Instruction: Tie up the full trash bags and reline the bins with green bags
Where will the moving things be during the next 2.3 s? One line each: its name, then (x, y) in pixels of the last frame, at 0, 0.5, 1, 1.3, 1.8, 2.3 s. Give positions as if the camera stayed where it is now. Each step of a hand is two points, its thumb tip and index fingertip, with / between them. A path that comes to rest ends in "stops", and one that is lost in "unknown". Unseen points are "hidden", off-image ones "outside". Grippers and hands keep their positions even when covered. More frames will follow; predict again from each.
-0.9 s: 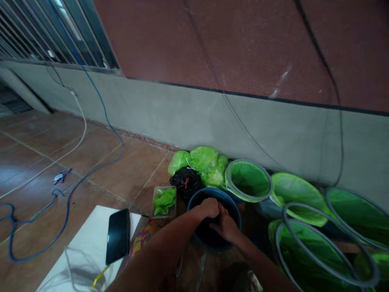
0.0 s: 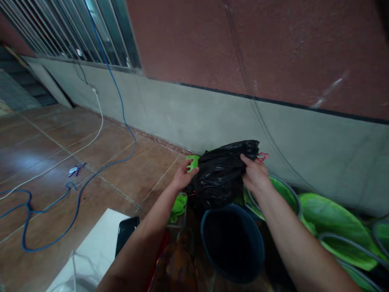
black trash bag with red drawstring: (221, 174) (202, 172) (208, 175) stops
green bin liner bag: (179, 207) (179, 207) (179, 207) (179, 204) (176, 207) (185, 161)
left hand: (200, 169)/(196, 161) (200, 183)/(198, 178) (202, 185)/(198, 174) (176, 195)/(173, 190) (174, 211)/(166, 204) (177, 192)/(170, 188)
right hand: (238, 155)/(238, 154) (207, 178)/(210, 166) (207, 182)/(207, 172) (203, 182)/(201, 172) (182, 203)/(180, 206) (201, 166)/(198, 166)

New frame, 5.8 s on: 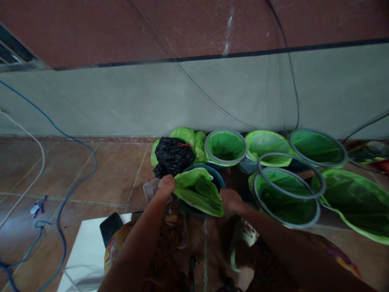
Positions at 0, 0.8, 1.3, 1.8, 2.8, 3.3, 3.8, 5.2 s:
green bin liner bag: (198, 191) (201, 193) (205, 195) (205, 196) (203, 197) (204, 197) (201, 201) (203, 202)
right hand: (223, 201)/(222, 199) (226, 181)/(224, 171) (221, 179)/(219, 181) (230, 181)/(229, 182) (219, 175)/(218, 178) (210, 174)/(209, 177) (197, 183)/(197, 187) (200, 178)/(199, 175)

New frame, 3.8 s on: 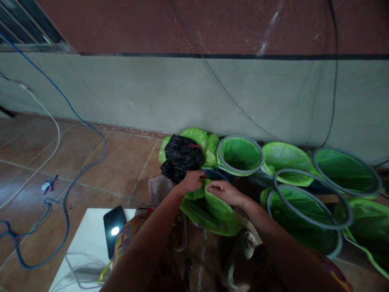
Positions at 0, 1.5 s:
right hand: (208, 189)/(208, 193) (211, 184)/(209, 180)

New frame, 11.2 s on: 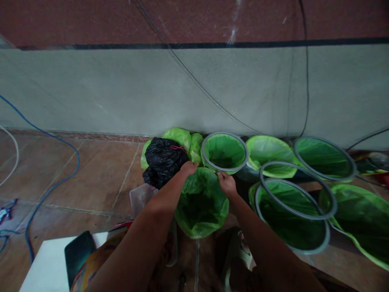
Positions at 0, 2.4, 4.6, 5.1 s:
gray plastic bin ring: (297, 190) (297, 190) (297, 190) (259, 193)
left hand: (199, 164)/(197, 166) (180, 189)/(180, 183) (172, 194)/(178, 194) unknown

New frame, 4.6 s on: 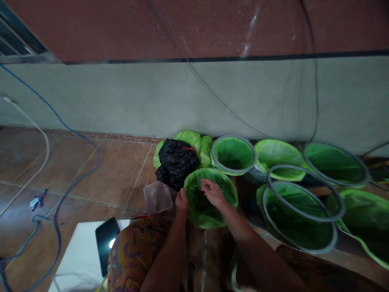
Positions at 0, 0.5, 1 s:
gray plastic bin ring: (305, 193) (268, 193) (230, 192)

